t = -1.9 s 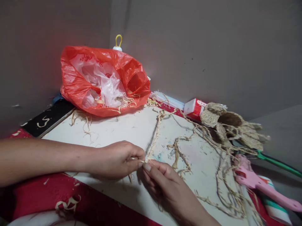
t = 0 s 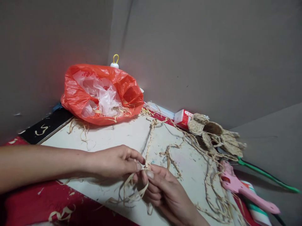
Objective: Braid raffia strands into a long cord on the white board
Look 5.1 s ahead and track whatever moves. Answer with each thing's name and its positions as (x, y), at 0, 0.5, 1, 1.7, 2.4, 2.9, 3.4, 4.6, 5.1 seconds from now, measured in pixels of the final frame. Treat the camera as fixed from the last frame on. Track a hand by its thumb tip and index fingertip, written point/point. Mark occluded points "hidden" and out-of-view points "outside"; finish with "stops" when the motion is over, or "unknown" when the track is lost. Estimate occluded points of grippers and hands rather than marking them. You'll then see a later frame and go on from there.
left hand: (147, 167)/(147, 168) (142, 172)/(138, 182) (133, 172)/(133, 184) (139, 173)/(131, 182) (141, 176)/(135, 186) (146, 179)/(137, 187) (146, 168)/(136, 177) (142, 176)/(133, 184) (136, 175)/(129, 184)
right hand: (148, 170)/(147, 183) (140, 171)/(137, 185) (136, 174)/(134, 188) (137, 176)/(139, 191) (134, 185)/(136, 203) (137, 201)/(127, 193) (154, 182)/(158, 208) (135, 177)/(134, 190) (136, 171)/(144, 193)

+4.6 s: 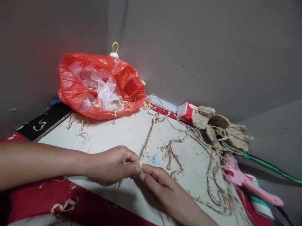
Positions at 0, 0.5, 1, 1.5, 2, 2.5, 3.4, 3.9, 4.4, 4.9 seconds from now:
braided raffia cord: (149, 141) (148, 142) (151, 140) (151, 138) (151, 138) (154, 138) stops
tangle of loose raffia strands: (79, 124) (79, 124) (79, 124) (79, 124) (79, 124) (79, 124) (79, 124) (85, 134) (94, 149) (100, 155)
left hand: (143, 171)/(134, 179) (137, 169)/(130, 178) (139, 173)/(143, 182) (139, 181)/(146, 182) (120, 145)/(117, 150) (82, 162)/(79, 161) (78, 115)/(83, 104) (87, 136)/(91, 138) (103, 131)/(95, 131) (109, 125)/(104, 126)
right hand: (136, 172)/(135, 185) (137, 166)/(145, 187) (138, 163)/(143, 183) (142, 159)/(140, 171) (142, 160)/(140, 173) (141, 160)/(138, 171) (142, 160)/(137, 172) unknown

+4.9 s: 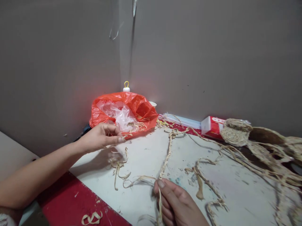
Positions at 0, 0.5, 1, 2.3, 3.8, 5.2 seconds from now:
single raffia strand: hidden hidden (128, 147) (152, 205) (148, 180) (156, 199)
left hand: (125, 142)/(122, 143) (118, 143)/(122, 139) (128, 156)/(126, 159) (148, 190)/(149, 196) (133, 159)/(137, 164) (151, 194)/(152, 195)
right hand: (158, 177)/(156, 193) (158, 177)/(157, 193) (158, 177)/(156, 193) (154, 179)/(161, 200) (156, 181)/(164, 204) (154, 177)/(163, 203)

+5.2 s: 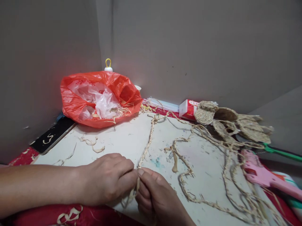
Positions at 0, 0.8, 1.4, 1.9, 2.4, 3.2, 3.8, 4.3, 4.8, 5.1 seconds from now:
single raffia strand: (137, 185) (122, 163) (136, 178) (132, 162) hidden hidden hidden hidden hidden hidden
left hand: (132, 182)/(133, 181) (109, 124)/(117, 118) (135, 177)/(124, 187) (136, 155)/(130, 163) (134, 171)/(139, 175) (46, 71)/(39, 76) (126, 170)/(123, 178) (113, 136)/(111, 143) (127, 165)/(125, 173) (124, 163)/(128, 165)
right hand: (136, 164)/(144, 186) (136, 163)/(142, 181) (135, 165)/(137, 183) (135, 164)/(137, 180) (137, 165)/(142, 180) (133, 169)/(141, 185) (133, 169)/(142, 185) (135, 166)/(137, 179) (136, 165)/(141, 182) (137, 164)/(140, 180)

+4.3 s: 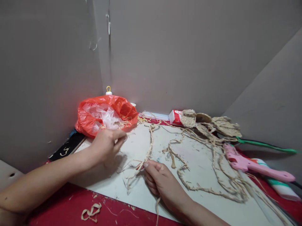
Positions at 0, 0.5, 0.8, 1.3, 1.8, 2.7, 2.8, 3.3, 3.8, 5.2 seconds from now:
braided raffia cord: (151, 146) (150, 142) (150, 142) (148, 143) (146, 144) stops
left hand: (122, 139)/(121, 145) (135, 161)/(134, 169) (133, 159)/(135, 163) (137, 162)/(137, 166) (138, 167)/(134, 172) (139, 167)/(142, 175) (142, 167)/(142, 174) (139, 168)/(138, 171) (140, 171)/(138, 173) (140, 165)/(133, 170)
right hand: (142, 160)/(144, 172) (142, 160)/(148, 174) (143, 160)/(147, 173) (142, 161)/(148, 176) (142, 162)/(149, 178) (142, 162)/(143, 177) (142, 163)/(142, 177) (141, 164)/(142, 178) (139, 163)/(146, 180) (136, 167)/(143, 179)

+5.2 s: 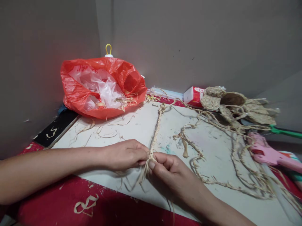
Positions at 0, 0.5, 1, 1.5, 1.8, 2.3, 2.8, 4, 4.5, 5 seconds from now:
left hand: (148, 158)/(139, 164) (151, 157)/(143, 164) (154, 157)/(145, 166) (157, 157)/(147, 166) (147, 157)/(141, 165) (154, 159)/(146, 169) (156, 161)/(147, 168) (147, 160)/(142, 169) (149, 159)/(149, 170) (152, 171)/(156, 166)
right hand: (143, 162)/(151, 175) (143, 164)/(148, 170) (149, 162)/(151, 172) (145, 163)/(151, 175) (152, 157)/(161, 174) (149, 170)/(154, 186) (136, 210)/(143, 223) (148, 153)/(155, 174) (148, 152)/(157, 173) (149, 153)/(152, 169)

